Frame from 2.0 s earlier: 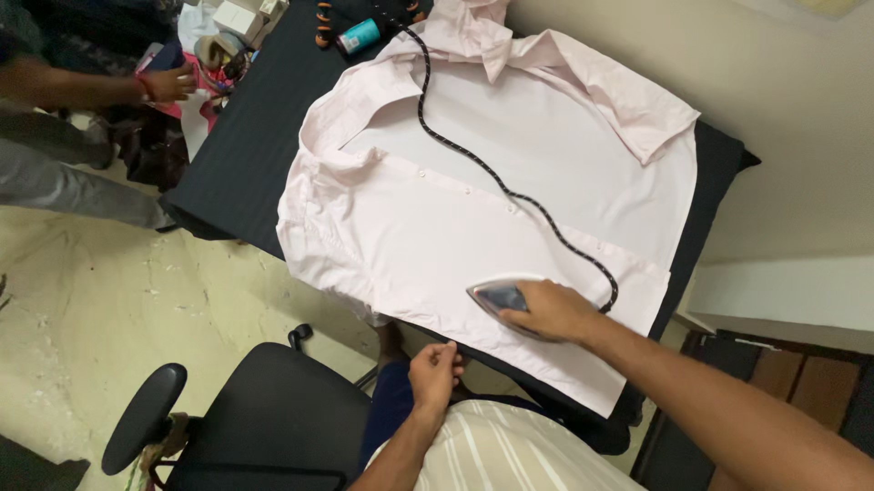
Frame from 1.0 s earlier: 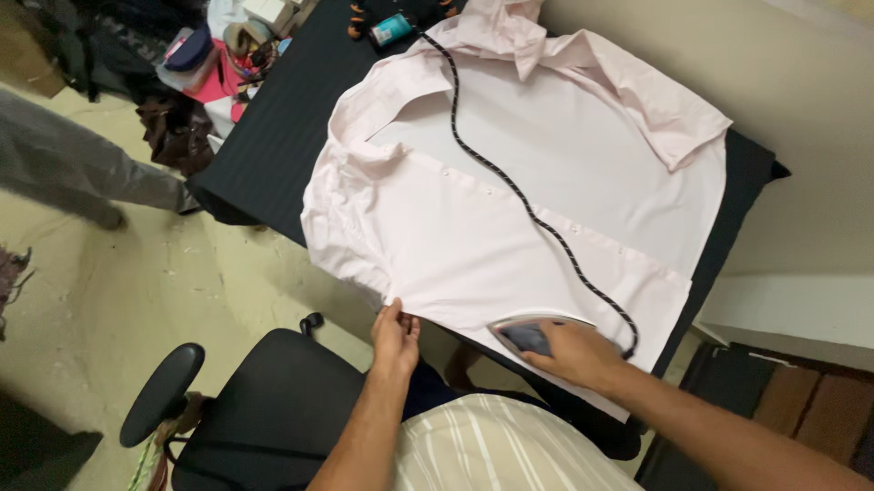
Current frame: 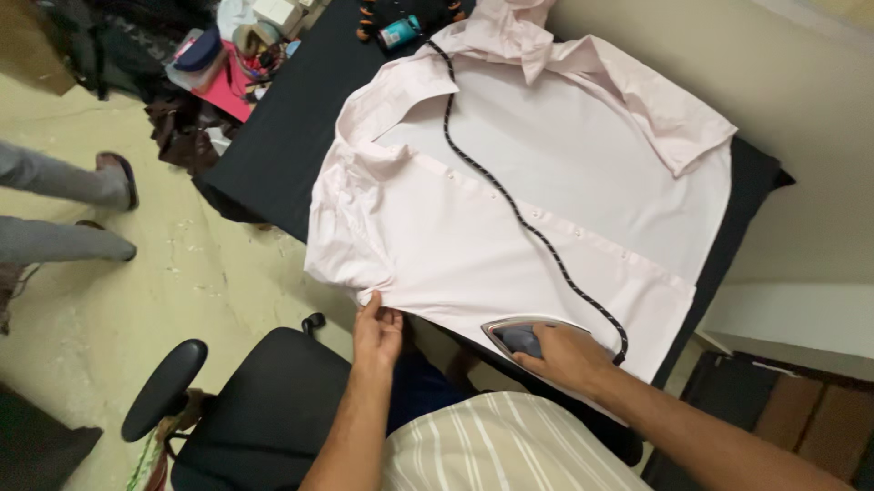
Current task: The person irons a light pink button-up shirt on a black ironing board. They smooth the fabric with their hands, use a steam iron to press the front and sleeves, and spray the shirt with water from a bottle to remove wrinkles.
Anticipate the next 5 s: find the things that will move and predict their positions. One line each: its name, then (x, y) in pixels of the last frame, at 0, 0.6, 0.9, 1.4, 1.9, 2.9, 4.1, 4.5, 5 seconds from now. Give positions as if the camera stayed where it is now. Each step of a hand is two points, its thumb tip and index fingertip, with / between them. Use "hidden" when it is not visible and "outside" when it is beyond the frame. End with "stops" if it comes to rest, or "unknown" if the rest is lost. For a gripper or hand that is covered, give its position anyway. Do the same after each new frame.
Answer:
black corded steam iron: (539, 345) (536, 337) (532, 322) (543, 338) (509, 324) (478, 297) (473, 288) (533, 314) (523, 301)
light pink button-up shirt: (520, 209) (512, 205) (509, 198) (507, 198) (514, 206) (534, 192) stops
left hand: (376, 294)/(372, 291) (375, 286)/(368, 283) (374, 287)/(367, 286) (376, 292)/(373, 290) (380, 300)/(368, 302) (343, 215)/(331, 227) (341, 206)/(331, 210) (334, 207)/(326, 215) (341, 204)/(334, 209)
right hand: (516, 357)/(536, 340) (515, 353)/(533, 334) (515, 340)/(532, 320) (524, 356)/(545, 337) (484, 338)/(502, 321) (451, 315)/(474, 298) (443, 298)/(465, 287) (504, 331)/(527, 317) (494, 314)/(517, 304)

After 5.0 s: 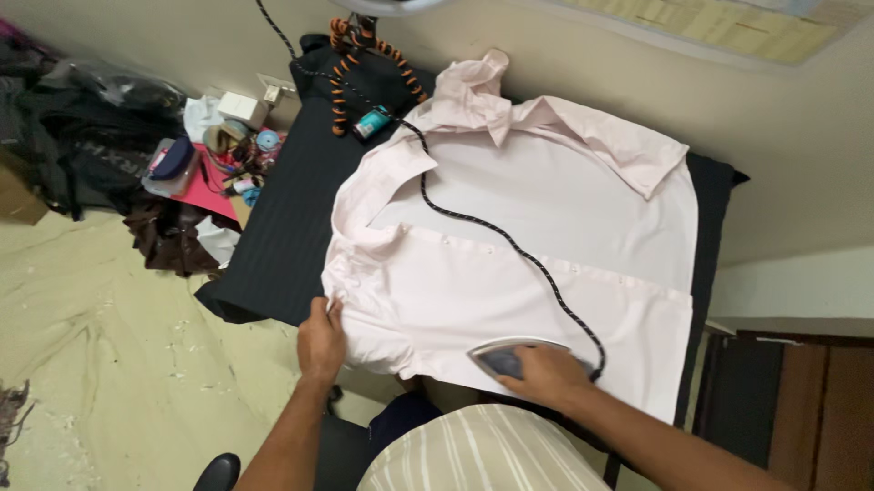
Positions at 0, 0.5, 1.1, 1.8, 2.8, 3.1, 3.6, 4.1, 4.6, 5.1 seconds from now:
black corded steam iron: (526, 363) (599, 372) (606, 393) (578, 396) (634, 409) (640, 411) (581, 391) (586, 381) (531, 363) (536, 366)
light pink button-up shirt: (513, 254) (507, 254) (498, 254) (496, 256) (499, 252) stops
left hand: (336, 303)/(330, 307) (327, 302)/(323, 304) (323, 302)/(315, 305) (324, 303)/(319, 307) (326, 303)/(320, 307) (327, 303)/(323, 309) (333, 304)/(327, 309) (325, 308)/(327, 316) (324, 313)/(325, 327) (322, 309)/(324, 317)
right hand: (502, 382)/(521, 365) (578, 387)/(599, 378) (588, 417)/(604, 400) (558, 421)/(583, 407) (614, 431)/(635, 421) (620, 433)/(641, 424) (556, 410)/(580, 398) (566, 397)/(593, 391) (508, 376)/(535, 376) (515, 381)/(540, 375)

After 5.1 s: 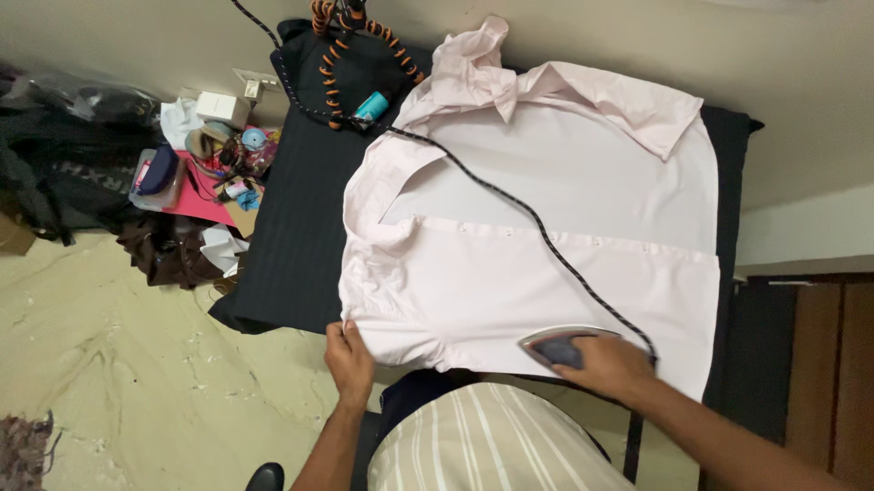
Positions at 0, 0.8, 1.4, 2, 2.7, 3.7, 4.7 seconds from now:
black corded steam iron: (576, 353) (581, 343) (521, 288) (505, 274) (513, 268) (563, 227) (481, 243)
light pink button-up shirt: (530, 236) (529, 232) (533, 225) (535, 216) (535, 219) (547, 218) (530, 223)
left hand: (349, 323)/(352, 328) (334, 332)/(327, 328) (392, 217)/(394, 216) (389, 183)/(400, 174) (391, 226)/(409, 213) (348, 181)/(327, 183) (337, 192)/(324, 196)
right hand: (558, 372)/(581, 361) (564, 362)/(588, 343) (520, 315)/(538, 318) (501, 303)/(515, 300) (516, 289)/(523, 297) (555, 256)/(567, 266) (461, 264)/(484, 257)

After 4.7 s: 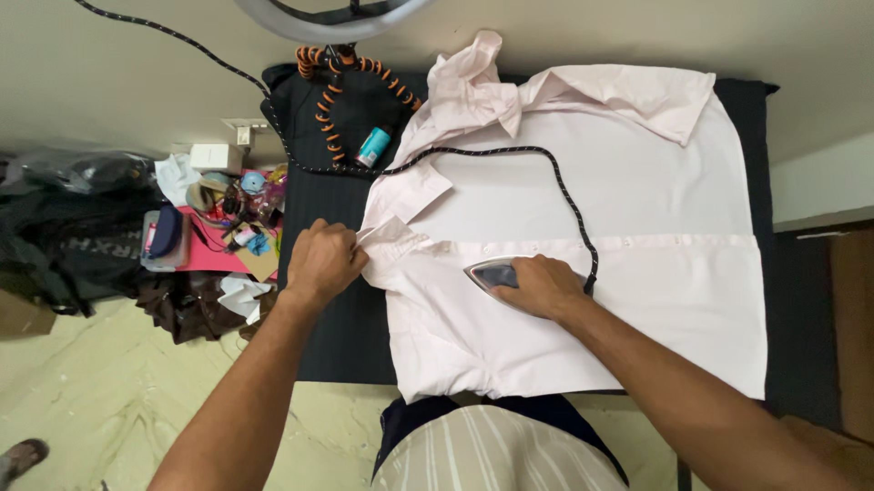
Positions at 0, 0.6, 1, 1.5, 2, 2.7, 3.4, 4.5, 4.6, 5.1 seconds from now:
black corded steam iron: (519, 282) (549, 331) (625, 322) (611, 301) (607, 207) (557, 188) (577, 196) stops
light pink button-up shirt: (563, 244) (557, 245) (560, 246) (563, 242) (563, 240) (558, 238) (554, 268) (520, 270) (530, 272) (549, 262)
left hand: (360, 249)/(348, 255) (360, 249)/(350, 254) (362, 248)/(350, 255) (365, 248)/(355, 251) (364, 255)/(357, 251) (357, 271)/(370, 259) (382, 304)/(364, 284) (401, 372)/(399, 380) (391, 375)/(399, 388) (395, 366)/(390, 372)
right hand: (499, 298)/(519, 284) (531, 363)/(548, 344) (612, 356)/(624, 335) (590, 322)/(610, 302) (613, 219)/(614, 218) (574, 211)/(578, 198) (420, 327)/(420, 299) (334, 283)/(332, 283) (336, 284)/(334, 278) (442, 285)/(448, 256)

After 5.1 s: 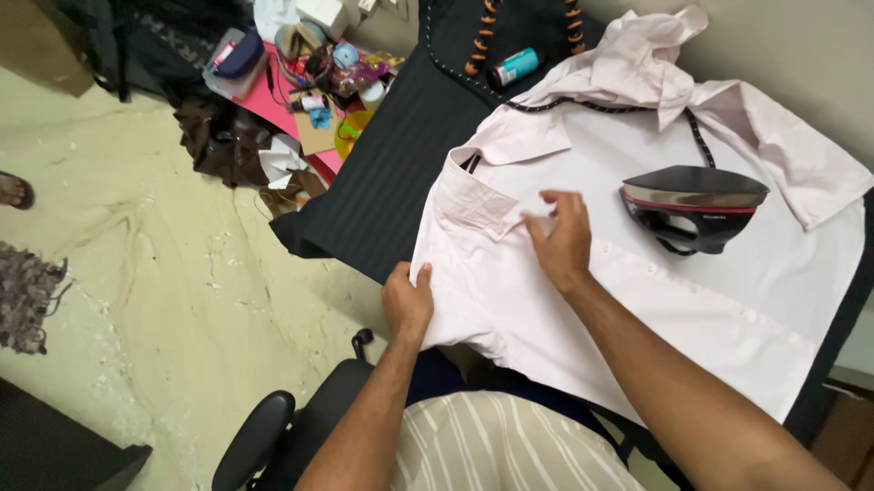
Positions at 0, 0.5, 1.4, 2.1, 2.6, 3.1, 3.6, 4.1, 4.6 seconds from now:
light pink button-up shirt: (631, 256) (637, 261) (654, 255) (650, 242) (656, 249) (657, 267) (659, 264) (656, 266) (649, 265)
left hand: (426, 265)/(415, 269) (469, 225)/(464, 179) (477, 171)/(473, 165) (481, 177)/(501, 171) (488, 160)/(512, 141) (486, 158)/(495, 133) (494, 157)/(480, 147) (482, 152)/(473, 147) (469, 178)/(444, 130)
right hand: (521, 218)/(542, 196) (508, 208)/(520, 197) (497, 234)/(510, 191) (500, 243)/(521, 200) (658, 262)/(690, 266) (607, 295)/(627, 280) (593, 293)/(625, 272) (475, 236)/(501, 198) (462, 246)/(505, 200)

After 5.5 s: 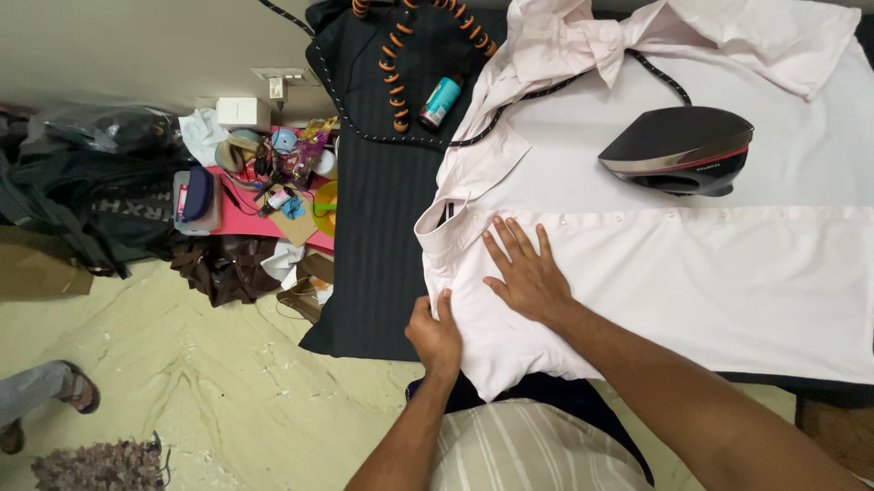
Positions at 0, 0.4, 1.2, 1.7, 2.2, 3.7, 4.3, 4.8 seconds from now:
black corded steam iron: (680, 151) (680, 151) (680, 151) (689, 133) (687, 179) (530, 276) (518, 270) (517, 266)
light pink button-up shirt: (661, 217) (659, 214) (669, 215) (660, 199) (653, 209) (672, 217) stops
left hand: (444, 290)/(441, 302) (437, 288)/(435, 307) (436, 293)/(432, 304) (440, 288)/(435, 300) (441, 294)/(437, 304) (491, 206)/(478, 201) stops
right hand: (486, 282)/(487, 233) (480, 289)/(489, 229) (471, 288)/(483, 235) (689, 170)/(718, 145) (672, 187)/(681, 170) (520, 235)/(541, 259) (510, 223)/(533, 248) (504, 220)/(527, 242)

